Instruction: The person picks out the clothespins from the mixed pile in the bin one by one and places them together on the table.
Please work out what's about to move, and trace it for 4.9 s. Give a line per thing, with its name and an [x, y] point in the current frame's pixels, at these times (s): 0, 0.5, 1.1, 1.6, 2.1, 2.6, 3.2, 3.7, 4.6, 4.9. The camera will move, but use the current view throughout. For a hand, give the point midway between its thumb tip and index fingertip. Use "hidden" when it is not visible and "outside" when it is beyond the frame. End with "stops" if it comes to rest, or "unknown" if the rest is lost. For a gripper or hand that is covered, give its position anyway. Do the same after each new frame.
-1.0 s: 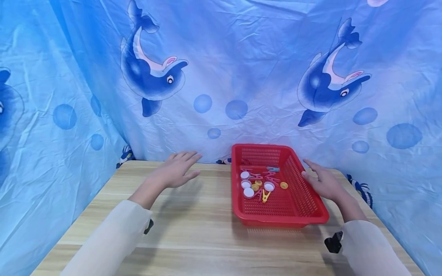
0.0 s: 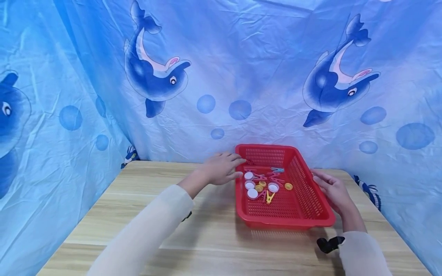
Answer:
pink clothespin: [262, 196] [262, 196] [262, 196] [264, 199] [265, 201] [266, 201] [265, 200] [267, 197] [269, 195] [271, 192]
left hand: [241, 169] [254, 174] [264, 188] [265, 200] [266, 202] [265, 204] [263, 205] [266, 205] [268, 203] [271, 199]

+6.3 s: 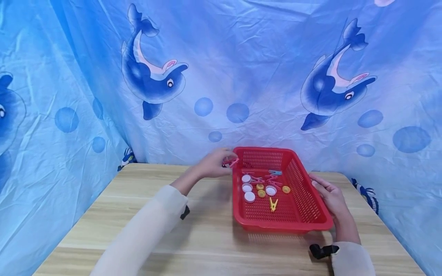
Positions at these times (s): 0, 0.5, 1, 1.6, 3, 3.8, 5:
pink clothespin: [231, 163] [197, 166] [166, 175] [140, 183] [141, 187] stops
left hand: [231, 165] [194, 170] [164, 177] [138, 186] [149, 176] [200, 164] [267, 198]

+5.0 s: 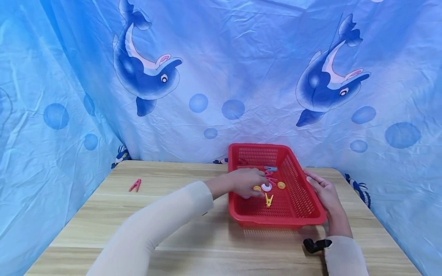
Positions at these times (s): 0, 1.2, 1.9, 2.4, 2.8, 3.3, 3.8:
yellow clothespin: [269, 201] [267, 202] [265, 202] [267, 202] [268, 195] [263, 178] [241, 165]
left hand: [263, 195] [265, 207] [262, 207] [264, 207] [267, 201] [263, 182] [241, 168]

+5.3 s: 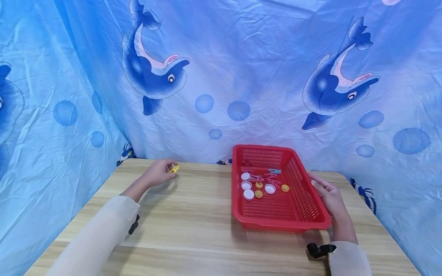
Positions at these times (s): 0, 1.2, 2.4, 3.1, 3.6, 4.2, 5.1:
yellow clothespin: [174, 169] [156, 182] [152, 184] stops
left hand: [172, 171] [154, 186] [152, 178] [175, 167] [201, 163] [230, 164] [254, 176]

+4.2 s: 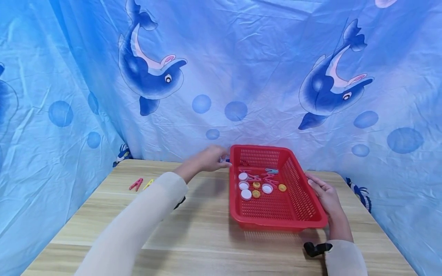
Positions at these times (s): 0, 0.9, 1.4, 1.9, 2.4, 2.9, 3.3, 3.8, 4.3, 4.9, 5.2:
pink clothespin: [254, 179] [254, 179] hidden hidden hidden [257, 179] [259, 186] [262, 193] [263, 193] [264, 192] [264, 189]
left hand: [228, 164] [252, 176] [256, 178] [260, 175] [259, 176] [256, 183] [255, 190] [258, 196] [260, 195] [261, 195] [263, 193]

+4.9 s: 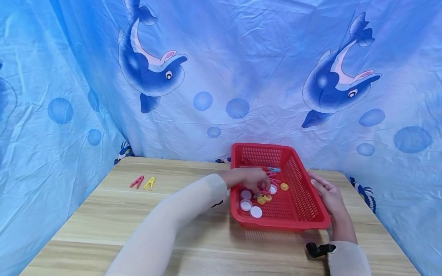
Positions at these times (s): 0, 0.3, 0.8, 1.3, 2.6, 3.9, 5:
pink clothespin: [265, 192] [266, 188] [266, 179] [257, 167] [209, 157] [168, 167] [162, 180]
left hand: [262, 194] [264, 192] [265, 182] [255, 171] [208, 160] [167, 170] [162, 187]

